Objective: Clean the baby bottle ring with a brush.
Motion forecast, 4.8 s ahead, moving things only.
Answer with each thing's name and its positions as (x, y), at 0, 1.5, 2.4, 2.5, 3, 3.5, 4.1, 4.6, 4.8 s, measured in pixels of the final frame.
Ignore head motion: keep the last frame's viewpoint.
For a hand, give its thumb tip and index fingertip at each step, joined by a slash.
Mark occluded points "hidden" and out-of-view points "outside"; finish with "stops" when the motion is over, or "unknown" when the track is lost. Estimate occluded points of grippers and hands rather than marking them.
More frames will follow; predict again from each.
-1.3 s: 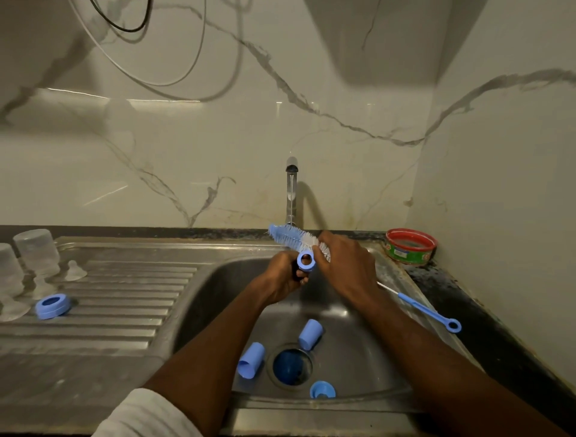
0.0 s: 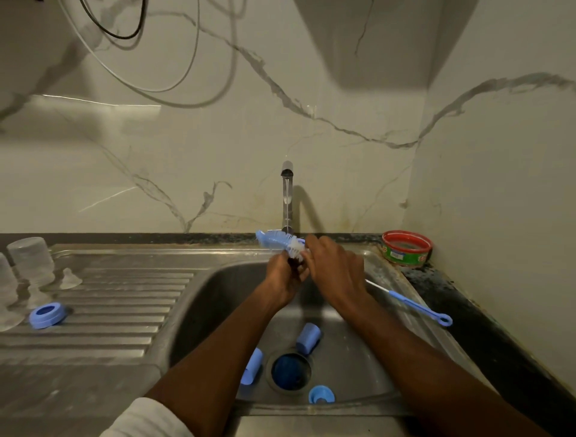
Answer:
blue and white bottle brush: (369, 282) (386, 289) (388, 269) (389, 273) (389, 266) (391, 266) (392, 271) (390, 269) (396, 274)
periwinkle blue bottle ring: (300, 243) (294, 257) (277, 251) (274, 249) (284, 254) (282, 256) (285, 254) (285, 258) (290, 256)
left hand: (293, 252)/(306, 248) (292, 250)/(295, 253) (272, 240)/(281, 242) (269, 239)/(278, 242) (280, 247)/(285, 249) (276, 241)/(284, 251) (284, 242)/(289, 250) (284, 246)/(289, 255) (285, 246)/(293, 256)
right hand: (305, 253)/(308, 241) (327, 252)/(337, 247) (316, 256)/(325, 248) (313, 259)/(328, 252) (322, 268)/(322, 246) (318, 249)/(325, 243) (321, 256)/(328, 250) (318, 266)/(324, 254) (327, 252)/(334, 244)

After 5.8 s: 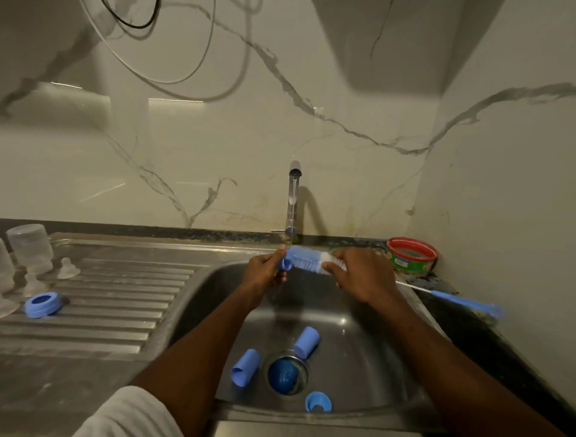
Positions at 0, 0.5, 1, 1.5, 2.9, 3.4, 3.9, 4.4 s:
blue and white bottle brush: (399, 283) (395, 294) (398, 296) (391, 291) (395, 284) (391, 274) (393, 282) (391, 283)
left hand: (283, 249)/(289, 259) (286, 249)/(293, 263) (291, 252)/(298, 257) (286, 254)/(291, 256) (278, 250)/(286, 258) (277, 245)/(288, 259) (287, 252)/(295, 257) (289, 259)/(292, 258)
right hand: (323, 262)/(332, 257) (325, 267)/(335, 260) (328, 270)/(338, 265) (319, 277)/(327, 270) (324, 264)/(332, 258) (324, 270)/(324, 268) (326, 270)/(332, 266) (313, 276)/(326, 268)

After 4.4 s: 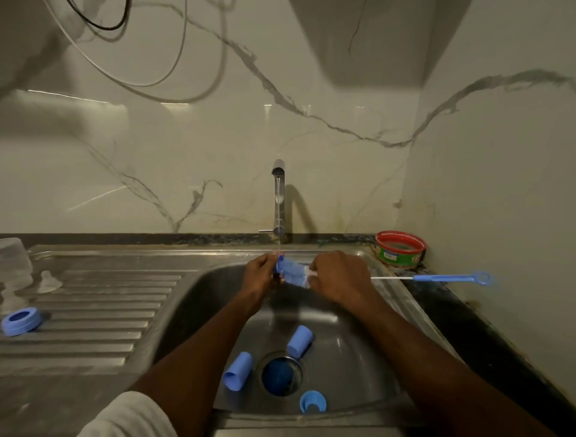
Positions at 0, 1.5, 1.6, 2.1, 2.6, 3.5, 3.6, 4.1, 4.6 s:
blue and white bottle brush: (380, 278) (376, 286) (375, 287) (376, 286) (366, 297) (190, 289) (190, 292) (284, 288) (362, 309)
periwinkle blue bottle ring: (280, 264) (262, 269) (262, 295) (255, 269) (243, 283) (72, 292) (71, 292) (60, 299) (60, 299)
left hand: (277, 259)/(281, 258) (272, 276)/(263, 265) (267, 300)/(260, 290) (262, 278)/(256, 267) (247, 288)/(239, 277) (68, 295)/(50, 285) (67, 297)/(48, 287) (190, 279)/(177, 270) (287, 364)/(287, 356)
right hand: (301, 275)/(315, 266) (302, 283)/(315, 272) (305, 288)/(315, 276) (300, 268)/(314, 265) (291, 278)/(301, 273) (113, 276)/(126, 271) (111, 279)/(127, 275) (211, 265)/(228, 261) (312, 310)/(313, 305)

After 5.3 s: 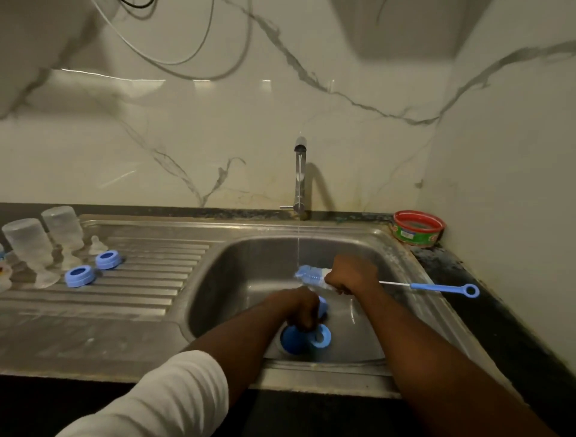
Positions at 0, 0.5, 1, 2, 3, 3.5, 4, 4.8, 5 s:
blue and white bottle brush: (384, 282) (391, 282) (388, 277) (383, 264) (378, 264) (376, 267) (384, 283) (380, 272) (377, 270)
sky blue bottle ring: (320, 336) (298, 233) (300, 228) (297, 226) (290, 222) hidden hidden (313, 226) (300, 228)
left hand: (313, 329)/(307, 323) (304, 239)/(294, 233) (308, 236)/(298, 222) (302, 227)/(290, 216) (294, 227)/(297, 225) (303, 230)/(308, 229) (301, 230)/(306, 229) (314, 236)/(311, 233) (303, 235)/(300, 234)
right hand: (338, 284)/(338, 281) (333, 261)/(344, 253) (330, 249)/(343, 244) (325, 230)/(335, 223) (321, 234)/(322, 220) (319, 232)/(323, 220) (316, 235)/(321, 223) (326, 238)/(329, 221) (324, 238)/(328, 221)

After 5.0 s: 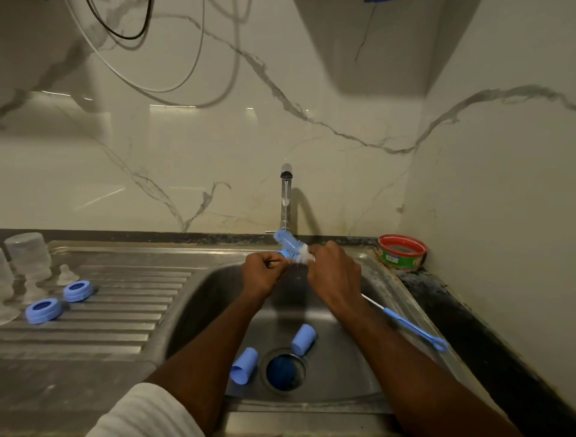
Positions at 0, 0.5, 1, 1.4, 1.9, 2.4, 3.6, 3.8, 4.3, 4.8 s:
blue and white bottle brush: (364, 296) (368, 306) (359, 298) (366, 300) (363, 297) (365, 300) (369, 283) (368, 285) (370, 288) (391, 286)
sky blue bottle ring: (286, 255) (290, 256) (293, 258) (296, 259) (293, 255) (299, 261) (300, 245) (291, 243) (296, 251) (285, 262)
left hand: (289, 262)/(286, 260) (287, 259)/(284, 255) (280, 248)/(284, 248) (289, 255)/(299, 254) (287, 255)/(296, 255) (294, 260)/(303, 259) (294, 247)/(299, 246) (284, 245)/(293, 244) (286, 250)/(295, 250) (291, 261)/(282, 254)
right hand: (310, 264)/(314, 247) (305, 266)/(307, 248) (303, 259)/(307, 243) (307, 249)/(314, 242) (310, 254)/(316, 242) (306, 258)/(313, 245) (313, 249)/(321, 236) (313, 251)/(322, 240) (318, 257)/(326, 244) (327, 258)/(335, 250)

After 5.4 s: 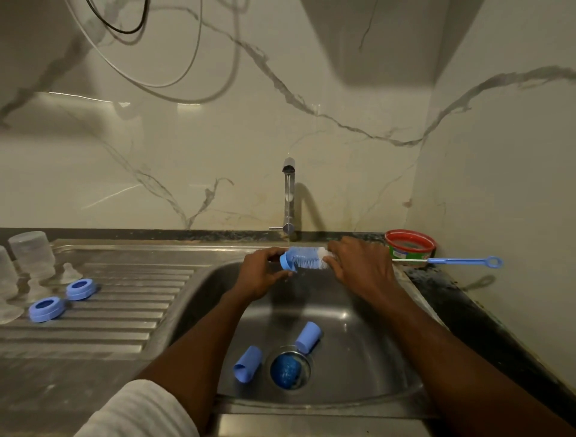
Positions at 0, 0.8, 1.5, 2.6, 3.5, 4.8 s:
blue and white bottle brush: (396, 260) (393, 271) (395, 284) (388, 273) (393, 269) (407, 287)
left hand: (289, 272)/(287, 249) (282, 255)/(284, 248) (279, 247)/(287, 257) (284, 247)/(287, 258) (281, 259)/(283, 257) (279, 245)/(287, 259)
right hand: (325, 254)/(329, 246) (315, 272)/(323, 254) (318, 262)/(323, 253) (325, 266)/(334, 247) (322, 260)/(321, 247) (320, 278)/(322, 244)

